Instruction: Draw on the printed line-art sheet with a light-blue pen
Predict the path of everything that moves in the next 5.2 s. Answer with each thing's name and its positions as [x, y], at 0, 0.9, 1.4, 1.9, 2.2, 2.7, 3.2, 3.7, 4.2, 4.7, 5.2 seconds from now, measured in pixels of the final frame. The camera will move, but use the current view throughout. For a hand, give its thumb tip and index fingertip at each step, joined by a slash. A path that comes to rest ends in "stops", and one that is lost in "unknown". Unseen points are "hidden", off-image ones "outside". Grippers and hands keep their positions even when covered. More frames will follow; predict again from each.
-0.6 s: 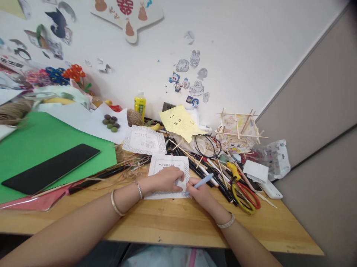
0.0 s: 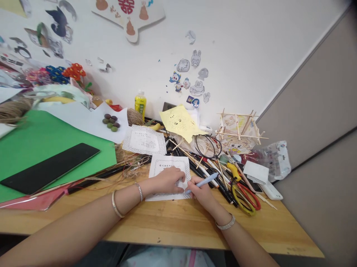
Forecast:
light-blue pen: [204, 182] [201, 185] stops
left hand: [184, 191]/[183, 182] [180, 193]/[183, 183] [181, 195]/[184, 186] [180, 194]/[185, 186] [180, 194]/[185, 186] [181, 194]/[184, 187] [181, 195]/[185, 186] [178, 196]/[184, 186] [177, 195]/[184, 186] [176, 195]/[184, 186] [180, 195]/[184, 187]
right hand: [188, 183]/[192, 193] [186, 187]/[192, 194] [186, 186]/[191, 195] [186, 188]/[192, 194] [187, 190]/[192, 195] [185, 188]/[191, 196] stops

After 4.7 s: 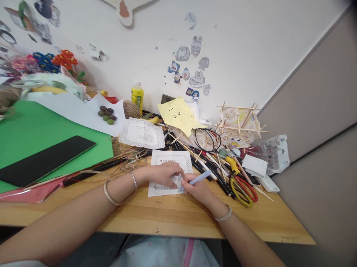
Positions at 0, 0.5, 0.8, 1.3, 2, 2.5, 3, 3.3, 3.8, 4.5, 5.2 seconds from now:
line-art sheet with partly hatched border: [171, 172] [173, 173] [173, 173] [173, 173] [174, 174] [174, 174] [175, 174] [174, 174] [176, 176] stops

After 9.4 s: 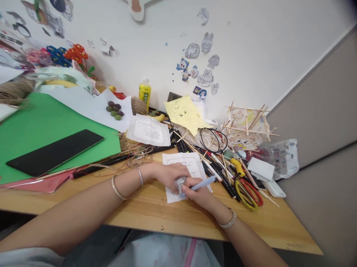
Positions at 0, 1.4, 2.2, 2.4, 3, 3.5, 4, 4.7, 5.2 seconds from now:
light-blue pen: [201, 185] [201, 186] [199, 187] [199, 186] [198, 184] [200, 187] [205, 185] [200, 192] [200, 193]

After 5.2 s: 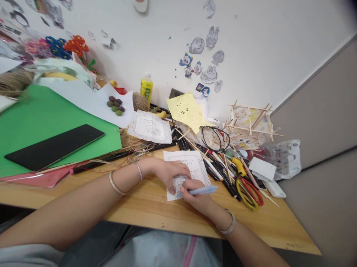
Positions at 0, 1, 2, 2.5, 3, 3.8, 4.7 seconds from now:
light-blue pen: [201, 191] [233, 171] [216, 167] [221, 168] [217, 168] [213, 170] [213, 170]
line-art sheet with partly hatched border: [186, 174] [182, 179] [172, 178] [170, 183] [169, 182] [168, 180] [166, 181]
left hand: [174, 194]/[193, 182] [178, 167]/[181, 155] [170, 155]/[174, 155] [186, 179]/[189, 173] unknown
right hand: [180, 188]/[190, 196] [222, 157]/[219, 163] [205, 160]/[203, 162] [207, 159]/[206, 165] [201, 163]/[206, 172] [201, 166]/[206, 172] [201, 166]/[204, 173]

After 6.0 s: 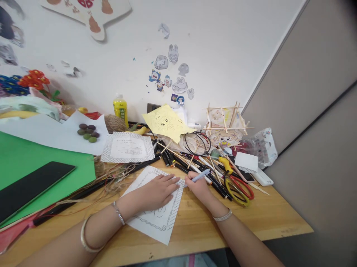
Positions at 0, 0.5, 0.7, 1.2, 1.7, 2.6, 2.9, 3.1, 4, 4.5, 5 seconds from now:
left hand: [172, 195]/[179, 189] [172, 196]/[179, 189] [172, 195]/[178, 191] [172, 195]/[178, 190] [173, 195]/[177, 190] [172, 196]/[179, 191] [172, 196]/[179, 191] [172, 195]/[179, 190] [167, 198]/[179, 193] stops

